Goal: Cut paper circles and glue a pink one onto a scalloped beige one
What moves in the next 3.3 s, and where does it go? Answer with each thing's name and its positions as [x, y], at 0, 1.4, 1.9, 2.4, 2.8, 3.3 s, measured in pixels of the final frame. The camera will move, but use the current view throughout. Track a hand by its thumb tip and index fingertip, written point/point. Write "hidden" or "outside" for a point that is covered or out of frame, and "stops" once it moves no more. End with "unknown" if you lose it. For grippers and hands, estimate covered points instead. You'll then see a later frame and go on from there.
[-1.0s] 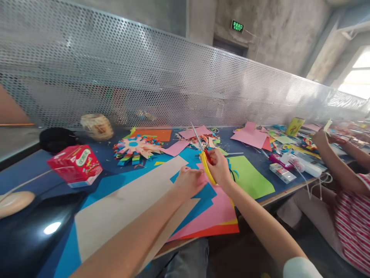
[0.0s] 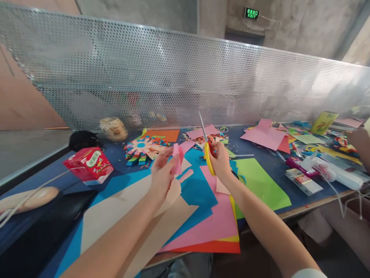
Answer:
scissors with yellow and red handles: [206, 145] [168, 194] [187, 173] [205, 155] [198, 167] [196, 167]
small pink paper piece (circle): [177, 157] [166, 158] [169, 157] [173, 158] [162, 148] [165, 147]
left hand: [179, 154]/[174, 150] [163, 152]/[163, 149] [160, 151]/[163, 150] [168, 151]/[166, 153] [156, 153]/[155, 153] [170, 152]/[166, 155]
right hand: [205, 150]/[210, 148] [172, 221]/[173, 184] unknown

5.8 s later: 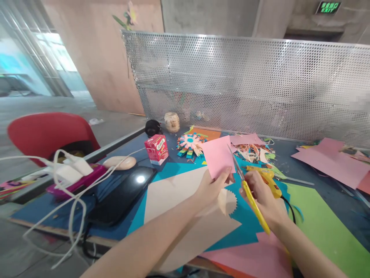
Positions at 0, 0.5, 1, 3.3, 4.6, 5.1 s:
scissors with yellow and red handles: [243, 181] [243, 181] [243, 181] hidden [248, 175] [247, 175]
small pink paper piece (circle): [219, 156] [217, 155] [218, 155] [227, 146] [226, 152] [223, 150]
left hand: [234, 166]/[231, 180] [232, 164]/[230, 180] [232, 165]/[230, 181] [218, 152]/[215, 163] [218, 154]/[213, 164] [216, 150]/[214, 152]

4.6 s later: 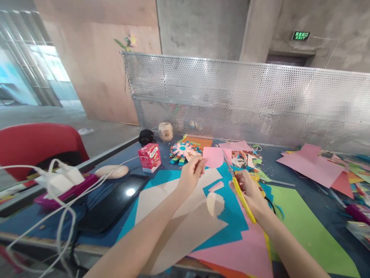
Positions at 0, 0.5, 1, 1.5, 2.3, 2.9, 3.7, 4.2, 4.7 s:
left hand: [206, 159]/[201, 169] [204, 156]/[203, 158] [206, 156]/[203, 158] [214, 166]/[208, 167] [209, 158]/[202, 161] [208, 158]/[204, 162] [207, 158]/[204, 161] [206, 156]/[205, 158] [209, 161]/[204, 159]

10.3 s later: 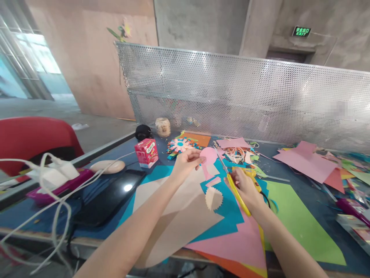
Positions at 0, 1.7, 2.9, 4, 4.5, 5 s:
scissors with yellow and red handles: [228, 174] hidden hidden [245, 174] [249, 174] [254, 174]
small pink paper piece (circle): [208, 156] hidden [216, 176] [220, 168] [225, 171] [236, 183]
left hand: [208, 160]/[202, 155] [217, 164]/[213, 159] [216, 156]/[219, 166] [227, 168]/[224, 170] [229, 173]/[227, 173] [239, 184]/[232, 189]

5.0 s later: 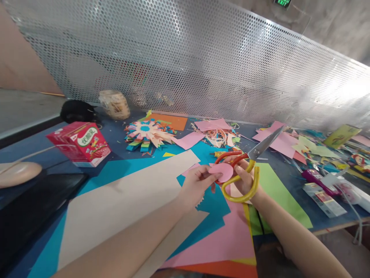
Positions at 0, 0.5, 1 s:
scissors with yellow and red handles: [243, 160] [252, 160] [262, 160]
small pink paper piece (circle): [221, 172] [224, 176] [209, 194]
left hand: [225, 174]/[217, 179] [227, 177]/[219, 181] [203, 185]/[202, 193]

